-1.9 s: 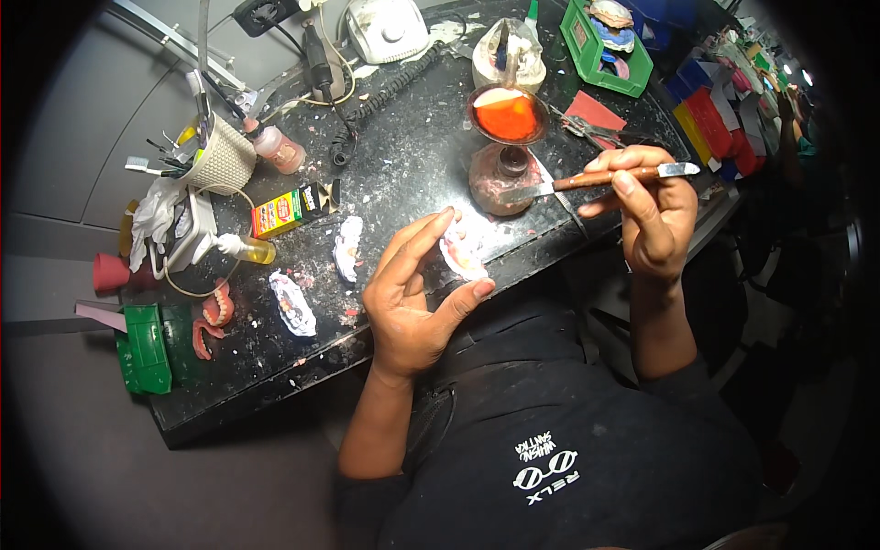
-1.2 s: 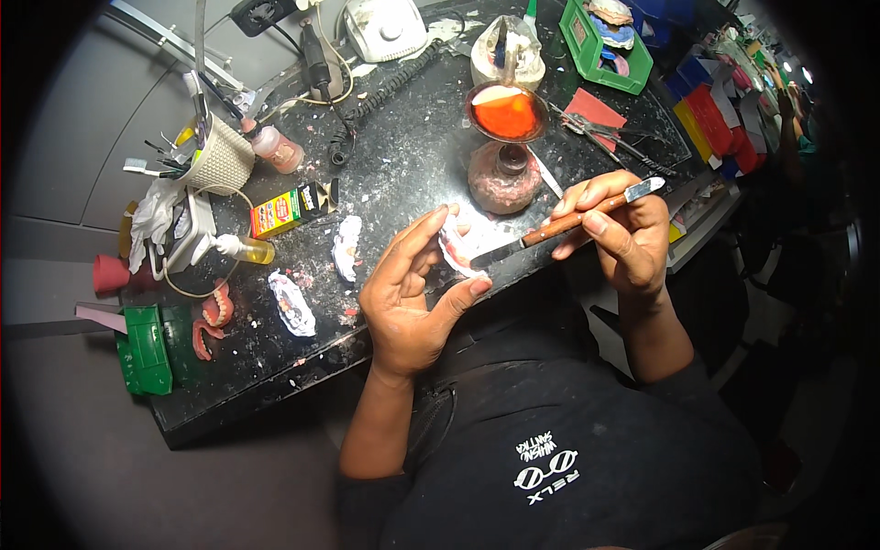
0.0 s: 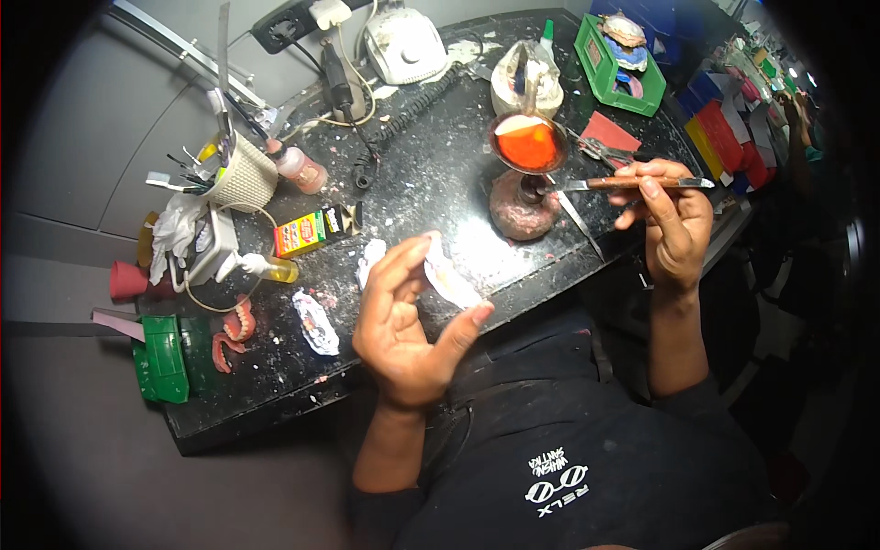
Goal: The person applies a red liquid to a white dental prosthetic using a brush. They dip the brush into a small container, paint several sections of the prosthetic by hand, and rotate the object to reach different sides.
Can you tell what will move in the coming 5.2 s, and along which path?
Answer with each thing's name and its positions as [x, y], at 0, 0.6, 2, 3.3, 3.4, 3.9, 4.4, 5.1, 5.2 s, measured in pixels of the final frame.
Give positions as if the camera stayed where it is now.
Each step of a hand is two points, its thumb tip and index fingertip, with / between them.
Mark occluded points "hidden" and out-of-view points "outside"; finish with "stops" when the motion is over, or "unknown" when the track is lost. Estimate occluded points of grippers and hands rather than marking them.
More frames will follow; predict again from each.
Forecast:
white dental cast with pink wax: [448, 278] [439, 318] [459, 274] [455, 292] [460, 305] [464, 345] [468, 346] [467, 335] [473, 334]
wooden-handled wax knife: [626, 183] [625, 184] [569, 285] [641, 186] [639, 180] [629, 178] [624, 171] [609, 189] [604, 193]
left hand: [486, 306]/[422, 240] [488, 344]/[409, 271] [479, 277]/[434, 243] [483, 308]/[439, 256] [490, 325]/[443, 266] [505, 380]/[449, 304] [504, 380]/[454, 304] [501, 369]/[456, 291] [503, 369]/[462, 292]
right hand: [648, 179]/[639, 164] [652, 175]/[639, 163] [556, 286]/[571, 258] [669, 178]/[661, 170] [668, 172]/[659, 166] [647, 169]/[640, 163] [639, 162]/[630, 165] [630, 206]/[638, 196] [644, 191]/[651, 181]

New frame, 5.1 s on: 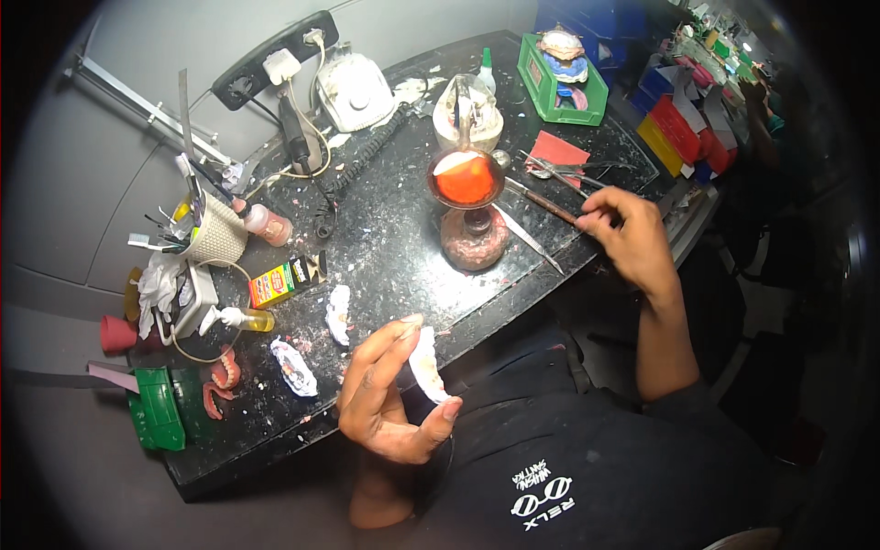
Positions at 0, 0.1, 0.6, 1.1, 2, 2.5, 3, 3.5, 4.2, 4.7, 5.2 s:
white dental cast with pink wax: [426, 366] [432, 364] [439, 368] [449, 361] [452, 373] [455, 370] [457, 367] [452, 363] stops
thin double-ended metal carver: [561, 177] [561, 177] [626, 174] [582, 303] [568, 326] [563, 335] [562, 279] [569, 304] [564, 348] [566, 338] [568, 338]
left hand: [463, 394]/[412, 326] [465, 393]/[417, 327] [469, 404]/[404, 322] [472, 400]/[434, 327] [466, 410]/[449, 341] [465, 410]/[444, 333] [465, 412]/[434, 331] [462, 406]/[448, 332] [452, 412]/[441, 334] [453, 407]/[443, 331] [455, 403]/[448, 330]
right hand: [585, 220]/[592, 208] [599, 201]/[605, 190] [626, 198]/[622, 198] [549, 313]/[539, 296] [512, 338]/[509, 341] [523, 350]/[510, 347] [556, 277]/[546, 268] [534, 307]/[523, 305] [507, 350]/[496, 344] stops

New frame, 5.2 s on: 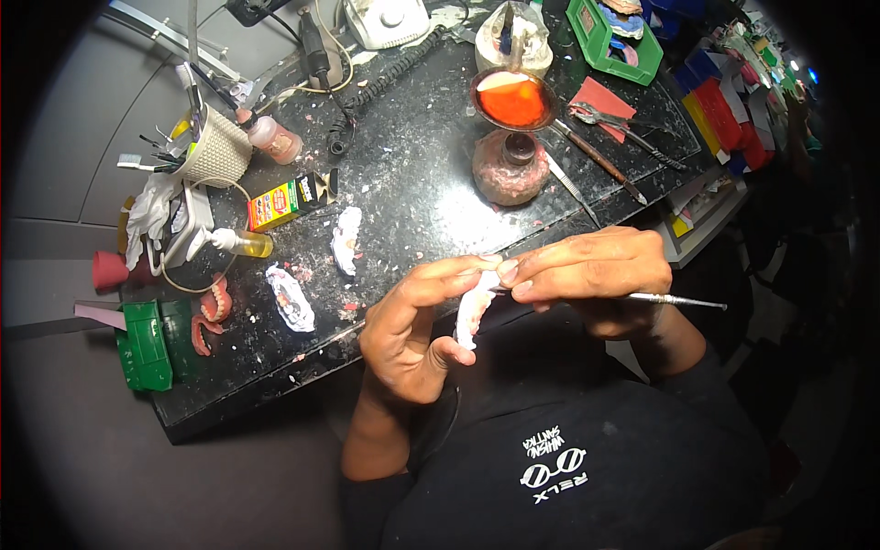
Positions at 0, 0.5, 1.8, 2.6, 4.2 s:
white dental cast with pink wax: [473, 307] [475, 303] [445, 292] [441, 293] [445, 301]
thin double-ended metal carver: [622, 296] [616, 288] [581, 335] [581, 341] [630, 301]
left hand: [476, 357]/[473, 269] [486, 347]/[478, 268] [368, 262]/[460, 260] [363, 263]/[447, 278] [394, 299]/[452, 268]
right hand: [543, 294]/[528, 285] [550, 279]/[526, 278] [504, 302]/[496, 282] [508, 309]/[490, 291] [561, 292]/[555, 272]

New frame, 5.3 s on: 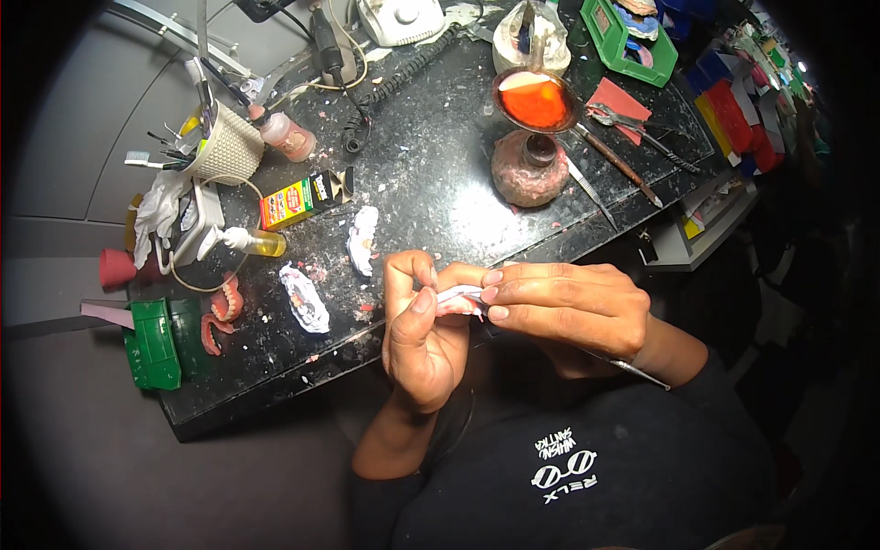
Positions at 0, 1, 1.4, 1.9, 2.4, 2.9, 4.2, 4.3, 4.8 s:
white dental cast with pink wax: [461, 300] [466, 294] [461, 296] [459, 295] [459, 294] [461, 296] [472, 277] [471, 277] [461, 271]
thin double-ended metal carver: [594, 353] [606, 300] [583, 341] [569, 353] [564, 363] [571, 361] [595, 327] [591, 332] [607, 323]
left hand: [417, 292]/[430, 274] [417, 267]/[440, 261] [420, 261]/[456, 265] [424, 264]/[455, 274] [428, 267]/[451, 276] [422, 267]/[443, 268] [509, 320]/[449, 231] [506, 314]/[449, 231] [505, 317]/[439, 227]
right hand: [522, 314]/[504, 300] [545, 278]/[541, 254] [514, 309]/[495, 297] [508, 318]/[491, 299] [511, 323]/[493, 297] [511, 330]/[498, 298] [520, 305]/[504, 285] [523, 300]/[507, 283] [533, 308]/[524, 293]

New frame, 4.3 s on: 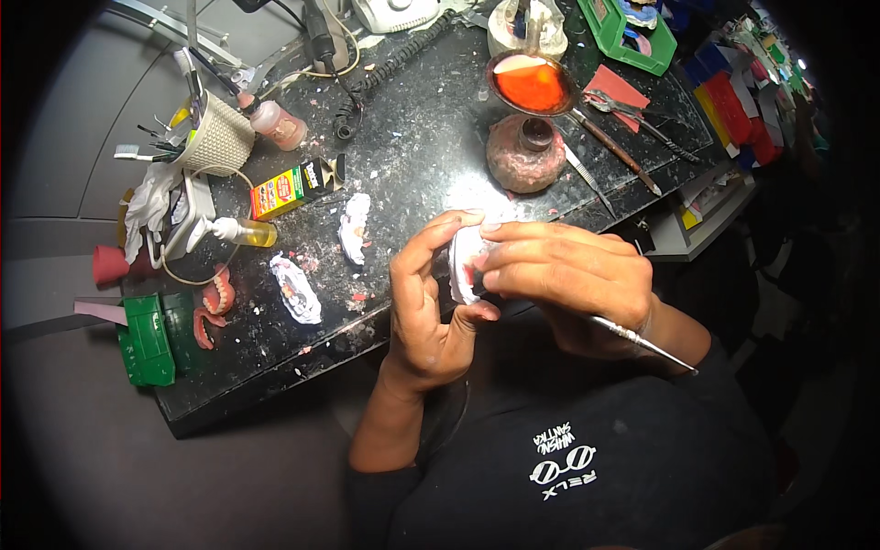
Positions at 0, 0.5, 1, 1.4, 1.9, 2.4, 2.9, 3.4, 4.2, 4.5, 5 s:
white dental cast with pink wax: [466, 264] [455, 258] [463, 269] [450, 263] [445, 260] [433, 252] [445, 270] [476, 275] stops
thin double-ended metal carver: [595, 320] [613, 310] [619, 290] [599, 296] [591, 299] [641, 175] [618, 128] stops
flat steel scalpel: [587, 179] [587, 179] [587, 179] [587, 179] [587, 179] [587, 179] [600, 164] [636, 266] [594, 280] [596, 283] [593, 270]
left hand: [503, 303]/[443, 217] [501, 305]/[433, 213] [516, 330]/[453, 222] [510, 298]/[431, 231] [496, 276]/[425, 235] [496, 272]/[411, 232] [505, 277]/[419, 254] [515, 275]/[453, 255] [515, 281]/[453, 259] stops
right hand: [521, 288]/[504, 270] [531, 296]/[522, 280] [536, 286]/[537, 263] [514, 296]/[509, 273] [508, 291]/[500, 273] [623, 155]/[642, 172] [630, 192]/[629, 182] [569, 272]/[565, 257] [528, 285]/[523, 272] [535, 285]/[529, 275] [538, 287]/[531, 277]

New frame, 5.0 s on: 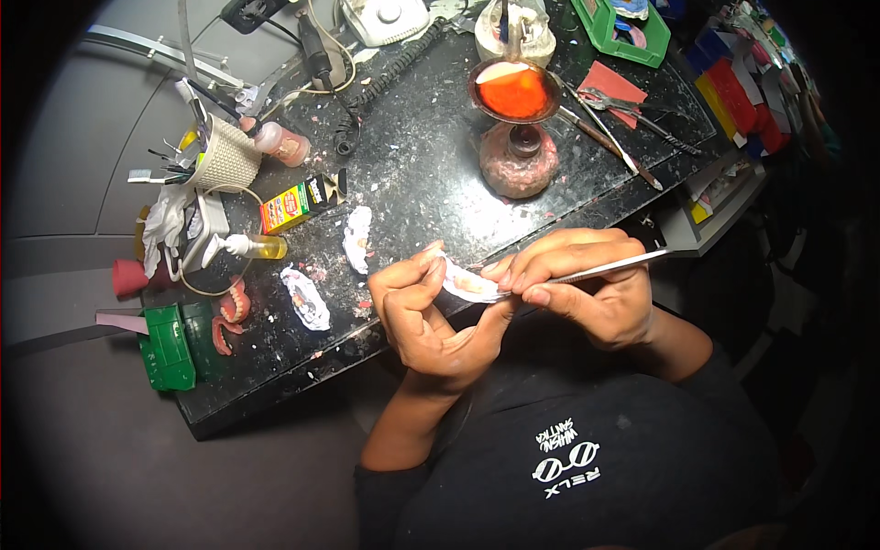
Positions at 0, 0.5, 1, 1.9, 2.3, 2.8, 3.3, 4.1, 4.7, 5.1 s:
white dental cast with pink wax: [469, 283] [456, 268] [470, 263] [488, 279] [474, 291] [468, 291] [456, 271] [460, 282] [483, 334] [479, 337]
thin double-ended metal carver: [604, 129] [604, 129] [605, 128] [650, 262] [614, 305] [643, 161] [607, 129] stops
flat steel scalpel: [577, 275] [606, 234] [567, 172] [567, 172] [567, 172] [567, 172] [569, 174] [619, 267] [595, 330] [592, 334]
left hand: [507, 287]/[446, 267] [506, 279]/[434, 251] [517, 287]/[447, 234] [507, 321]/[489, 230] [463, 319]/[479, 243] [435, 310]/[456, 247] [463, 286]/[472, 231] [468, 286]/[481, 251] [502, 334]/[501, 300] [500, 336]/[498, 305]
right hand: [529, 292]/[521, 282] [570, 233]/[562, 243] [620, 148]/[629, 134] [582, 258]/[577, 244] [543, 302]/[543, 277] [606, 186]/[620, 203] [582, 199]/[594, 185] [570, 270]/[569, 251] [549, 339]/[541, 321] [536, 349]/[537, 326]

